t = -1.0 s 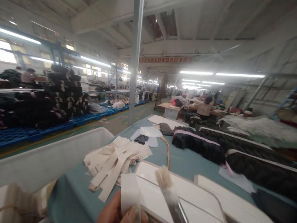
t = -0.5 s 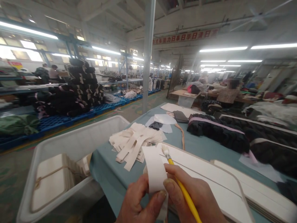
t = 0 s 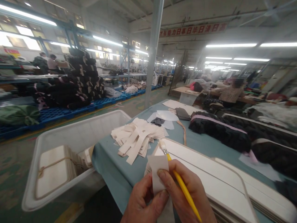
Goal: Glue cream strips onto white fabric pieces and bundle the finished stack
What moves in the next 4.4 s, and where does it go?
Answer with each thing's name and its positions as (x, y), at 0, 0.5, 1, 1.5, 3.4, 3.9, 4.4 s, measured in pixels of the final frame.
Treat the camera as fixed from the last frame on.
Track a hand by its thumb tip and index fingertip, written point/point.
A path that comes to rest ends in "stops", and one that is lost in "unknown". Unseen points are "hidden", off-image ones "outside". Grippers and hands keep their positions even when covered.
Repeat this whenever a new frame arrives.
yellow-handled glue brush: (178, 177) (178, 175) (177, 186) (174, 177) (191, 148) (186, 147) (184, 146)
cream fabric strip: (160, 177) (164, 177) (165, 179) (157, 181) (180, 157) (176, 156) (176, 154)
cream fabric strip: hidden hidden (151, 171) hidden (141, 146) (148, 144) (151, 141)
left hand: (169, 190)/(169, 177) (168, 184)/(165, 191) (163, 180)/(169, 179) unknown
right hand: (158, 173)/(158, 180) (156, 169)/(165, 182) (158, 170)/(160, 184) (159, 168)/(161, 176) (179, 148)/(184, 152) (175, 146)/(180, 149) (173, 147)/(179, 149)

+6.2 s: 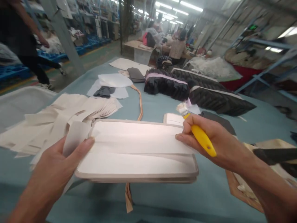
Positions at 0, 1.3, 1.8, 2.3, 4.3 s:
yellow-handled glue brush: (195, 129) (205, 134) (201, 137) (203, 140) (173, 132)
cream fabric strip: (142, 144) (151, 140) (145, 140) (144, 148) hidden
cream fabric strip: (74, 141) hidden hidden (73, 137) (62, 146)
white rounded fabric piece: (174, 120) (174, 120) (174, 120) (174, 120) (143, 140)
right hand: (179, 134)/(189, 137) (190, 136)/(198, 139) (186, 138)/(194, 142) (186, 144)/(192, 149) (151, 165)/(159, 148)

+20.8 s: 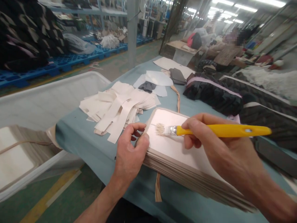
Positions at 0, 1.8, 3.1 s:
yellow-handled glue brush: (209, 131) outside (195, 115)
right hand: (186, 120)/(187, 141) (277, 151)/outside (163, 112)/(175, 126)

